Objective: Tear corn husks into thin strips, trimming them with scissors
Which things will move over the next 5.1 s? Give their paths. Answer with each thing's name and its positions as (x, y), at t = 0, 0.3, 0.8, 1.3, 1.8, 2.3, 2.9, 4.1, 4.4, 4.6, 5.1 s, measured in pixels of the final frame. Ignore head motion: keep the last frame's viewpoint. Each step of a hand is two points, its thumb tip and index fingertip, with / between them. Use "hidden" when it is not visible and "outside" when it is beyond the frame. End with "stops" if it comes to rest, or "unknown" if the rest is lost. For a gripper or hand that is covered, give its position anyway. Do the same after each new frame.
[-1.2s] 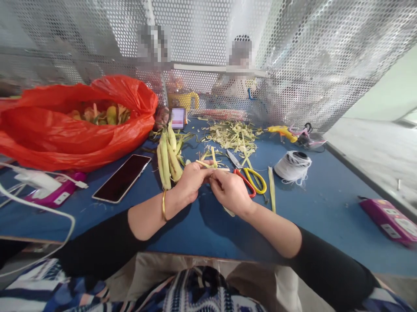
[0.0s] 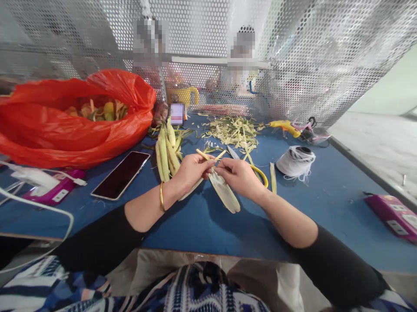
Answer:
crossed bundle of thin husk strips: (214, 161) (216, 161) (217, 169) (222, 176) (216, 161) (215, 163) (219, 166) (225, 173) (227, 173) (221, 171) (220, 166)
left hand: (220, 161)/(217, 162) (222, 158)/(214, 168) (229, 176)/(221, 179) (235, 179)/(216, 185) (223, 157)/(220, 167) (223, 159)/(222, 165) (230, 173)/(223, 168) (234, 181)/(221, 194) (234, 177)/(229, 190) (227, 159)/(226, 177) (224, 163)/(225, 170)
right hand: (216, 170)/(223, 177) (218, 154)/(225, 164) (224, 157)/(227, 165) (221, 161)/(226, 170) (223, 170)/(230, 181) (228, 168)/(228, 176) (218, 181)/(218, 190) (226, 170)/(229, 176) (230, 164)/(233, 170) (234, 156)/(235, 161) (228, 160)/(227, 164)

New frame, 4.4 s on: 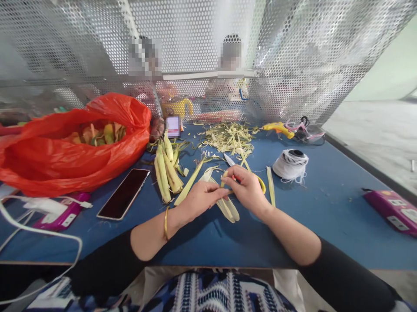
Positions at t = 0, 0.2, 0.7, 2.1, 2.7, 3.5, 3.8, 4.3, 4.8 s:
crossed bundle of thin husk strips: (222, 185) (217, 183) (215, 178) (213, 171) (208, 169) (204, 163) stops
long tapered corn husk piece: (271, 186) (271, 186) (271, 186) (273, 195) (298, 200) (233, 194) (218, 194) (221, 154) (234, 155)
scissors with red and yellow handles: (246, 175) (246, 175) (246, 175) (246, 175) (246, 175) (246, 175) (239, 178) (264, 171) (270, 174)
left hand: (229, 188)/(226, 201) (220, 171)/(222, 188) (219, 175)/(220, 181) (220, 176)/(219, 177) (205, 171)/(201, 166) (232, 171)/(227, 175) (228, 174)/(227, 175) (227, 152)/(224, 151) (237, 156)/(235, 155)
right hand: (225, 175)/(228, 181) (228, 167)/(230, 171) (222, 172)/(222, 175) (268, 187)/(271, 190) (304, 206)/(299, 211) (247, 203)/(248, 205) (245, 186)/(241, 175) (260, 173)/(249, 169) (254, 173)/(253, 175)

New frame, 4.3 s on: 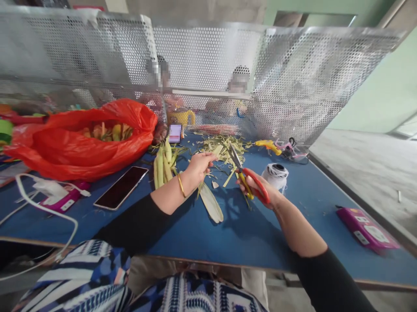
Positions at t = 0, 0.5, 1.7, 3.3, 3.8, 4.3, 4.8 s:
long tapered corn husk piece: (212, 159) (223, 162) (171, 190) (208, 182) stops
scissors with red and yellow handles: (246, 177) (250, 180) (251, 186) stops
green corn ear in husk: hidden hidden hidden hidden hidden (118, 126) (149, 132)
left hand: (218, 160)/(216, 158) (227, 164)/(225, 162) (190, 171)/(186, 166) (131, 128)/(125, 128) (138, 127)/(117, 124) (130, 126)/(125, 127) (157, 134)/(153, 133)
right hand: (242, 178)/(236, 175) (238, 178)/(239, 182) (204, 177)/(205, 172) (209, 171)/(215, 180) (209, 171)/(215, 179) (210, 173)/(216, 181) (213, 171)/(217, 179)

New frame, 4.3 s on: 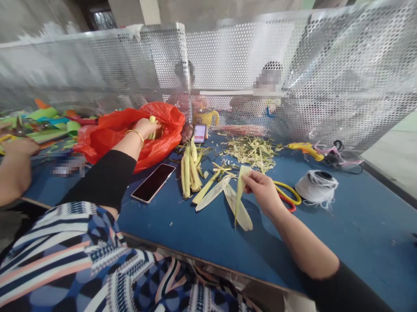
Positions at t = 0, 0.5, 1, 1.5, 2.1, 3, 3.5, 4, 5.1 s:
long tapered corn husk piece: (241, 187) (242, 185) (244, 185) (244, 184) (233, 192) (247, 175) (234, 163) stops
green corn ear in husk: (152, 127) (181, 132) (201, 166) (200, 172) (199, 167) stops
pale yellow corn ear in husk: (186, 172) (186, 172) (186, 172) (171, 184) (172, 177) stops
brownish yellow corn ear in husk: (194, 173) (194, 173) (194, 173) (184, 183) (184, 176) stops
left hand: (162, 126)/(158, 127) (188, 134)/(184, 133) (198, 169)/(207, 172) (211, 166)/(214, 164) (240, 186)/(232, 188) (234, 172)/(233, 184) (237, 180)/(232, 181) (236, 181)/(231, 181) (241, 185)/(235, 185)
right hand: (240, 176)/(245, 185) (243, 175)/(246, 183) (245, 175)/(248, 182) (247, 174)/(251, 181) (239, 176)/(242, 182) (256, 178)/(247, 178) (232, 185)/(230, 188) (234, 183)/(235, 186) (236, 183)/(240, 177)

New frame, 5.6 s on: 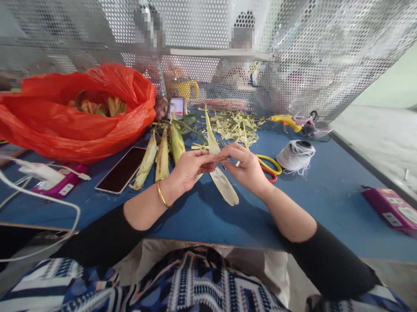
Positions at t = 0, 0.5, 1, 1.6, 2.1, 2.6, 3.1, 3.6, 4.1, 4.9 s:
long tapered corn husk piece: (212, 139) (213, 138) (211, 137) (214, 137) (216, 137) (223, 137) (223, 134) (219, 138) (215, 136) (213, 137)
left hand: (219, 158)/(215, 157) (221, 159)/(217, 160) (221, 160)/(215, 161) (224, 159)/(218, 158) (228, 162)/(218, 160) (226, 164)/(216, 159) (220, 158)/(215, 160) (224, 158)/(218, 158) (220, 158)/(214, 158) (220, 158)/(214, 159)
right hand: (224, 161)/(216, 162) (222, 158)/(220, 162) (220, 159)/(219, 163) (221, 160)/(223, 161) (221, 159)/(226, 155) (219, 156)/(229, 154) (218, 156)/(228, 154) (218, 156)/(227, 154) (224, 156)/(229, 155) (221, 157)/(220, 162)

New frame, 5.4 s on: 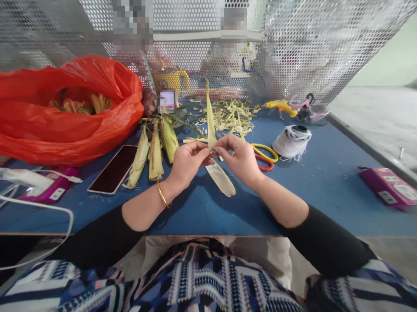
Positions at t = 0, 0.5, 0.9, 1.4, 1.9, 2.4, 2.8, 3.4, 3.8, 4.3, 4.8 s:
long tapered corn husk piece: (210, 124) (209, 128) (208, 132) (205, 130) (207, 127) (206, 129) (205, 131) (205, 131) (208, 130) (206, 136) (205, 132)

